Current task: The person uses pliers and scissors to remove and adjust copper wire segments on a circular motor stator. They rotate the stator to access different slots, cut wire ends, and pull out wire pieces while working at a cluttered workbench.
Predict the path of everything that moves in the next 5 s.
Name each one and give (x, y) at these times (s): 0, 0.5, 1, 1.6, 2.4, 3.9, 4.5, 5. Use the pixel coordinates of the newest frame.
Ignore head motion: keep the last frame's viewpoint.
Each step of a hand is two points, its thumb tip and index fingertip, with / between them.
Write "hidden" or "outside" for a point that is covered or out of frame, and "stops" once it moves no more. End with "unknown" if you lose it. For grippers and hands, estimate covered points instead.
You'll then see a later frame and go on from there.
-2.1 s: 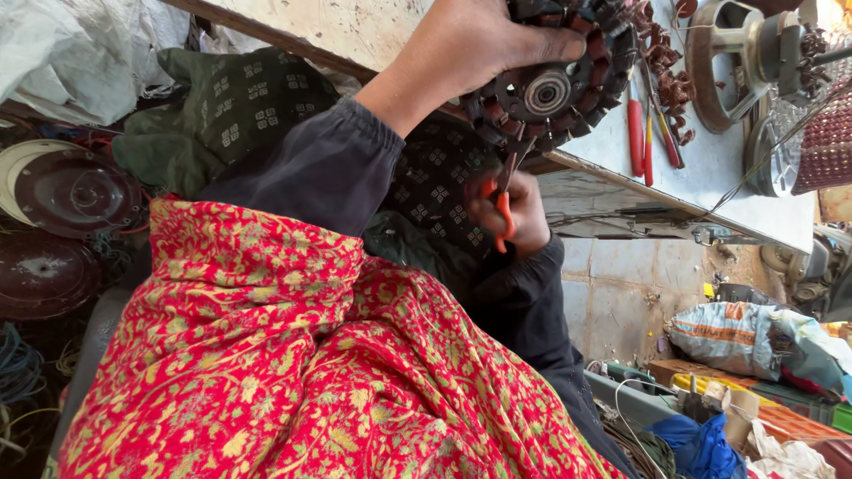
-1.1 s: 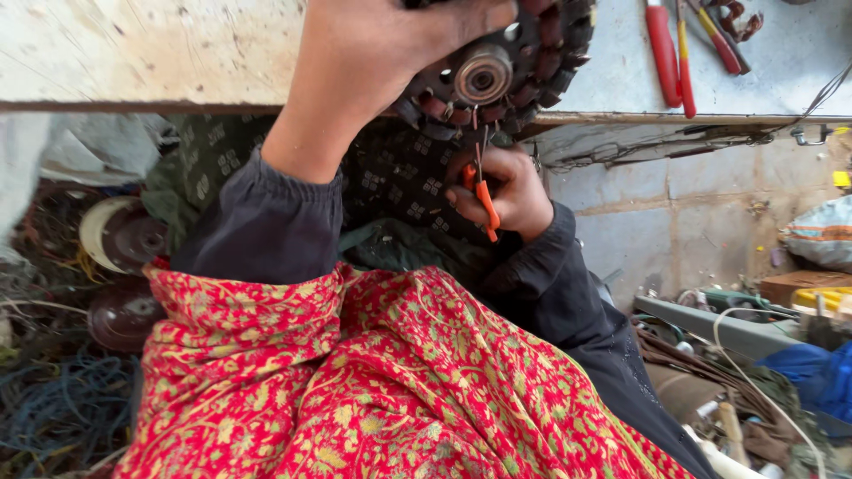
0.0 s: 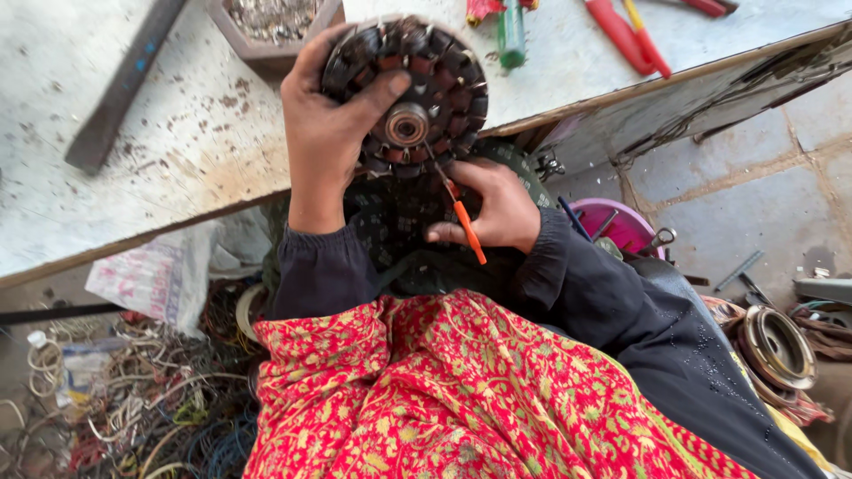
round black motor stator with copper windings: (405, 97) (408, 94) (403, 100) (403, 100) (403, 100) (378, 57) (398, 82) (399, 79)
left hand: (403, 80)/(377, 31) (403, 85)/(361, 20) (466, 226)/(397, 182) (480, 223)/(449, 167) (479, 214)/(452, 179) (309, 56)/(312, 16) (293, 81)/(324, 29) (320, 80)/(329, 39)
right hand: (432, 236)/(449, 189) (438, 219)/(450, 205) (429, 216)/(440, 195) (437, 214)/(444, 195) (441, 220)/(445, 205) (449, 249)/(450, 218) (456, 246)/(457, 212) (452, 252)/(457, 212)

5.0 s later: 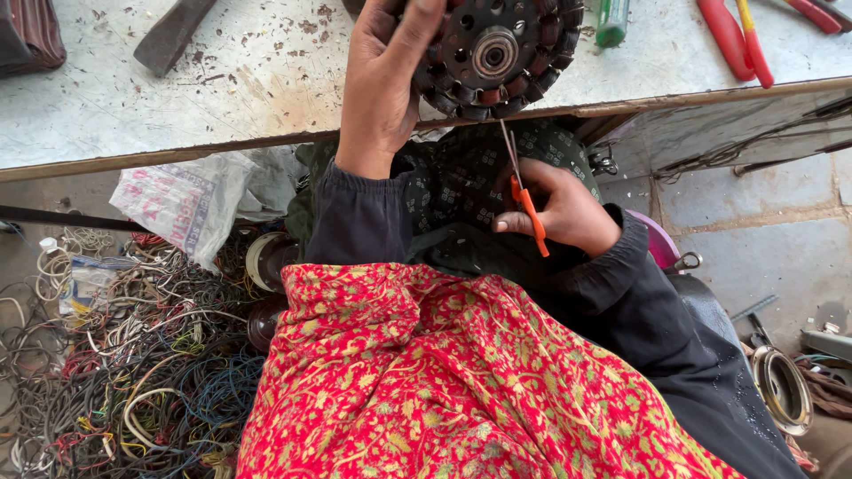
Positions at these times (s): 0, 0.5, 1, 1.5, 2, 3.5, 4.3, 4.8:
round black motor stator with copper windings: (493, 37) (494, 40) (497, 42) (495, 43) (500, 47) (490, 42) (503, 55) (493, 37)
orange-handled scissors: (522, 190) (531, 180) (528, 160) (527, 180) (517, 173) (509, 173) (515, 174) (524, 174)
left hand: (422, 16)/outside (466, 41)/outside (464, 34)/outside (462, 38)/outside (466, 37)/outside (467, 41)/outside (481, 54)/outside (463, 38)/outside
right hand: (498, 230)/(510, 192) (502, 215)/(525, 168) (501, 184)/(524, 130) (496, 215)/(513, 162) (493, 188)/(511, 176) (473, 207)/(501, 149) (483, 202)/(500, 157) (481, 200)/(504, 168)

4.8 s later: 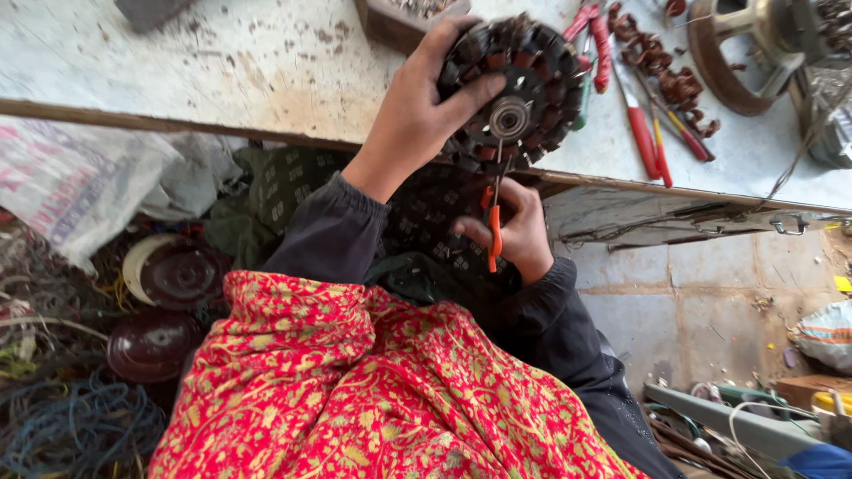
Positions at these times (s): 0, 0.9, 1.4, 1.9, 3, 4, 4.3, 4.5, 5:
round black motor stator with copper windings: (510, 93) (519, 106) (512, 103) (515, 105) (512, 98) (484, 55) stops
orange-handled scissors: (495, 210) (495, 215) (504, 208) (499, 210) (490, 220) (519, 229) (516, 227) (503, 226) (470, 227)
left hand: (497, 88)/(481, 31) (504, 100)/(483, 35) (500, 97)/(480, 35) (502, 99)/(483, 42) (499, 88)/(479, 31) (537, 241)/(548, 196) (537, 238)/(553, 198) (539, 226)/(541, 184) outside
right hand: (456, 226)/(477, 202) (457, 235)/(473, 197) (472, 233)/(466, 217) (465, 233)/(480, 196) (455, 242)/(473, 231) (503, 230)/(537, 205) (495, 253)/(527, 212) (491, 252)/(505, 205) (463, 260)/(461, 214)

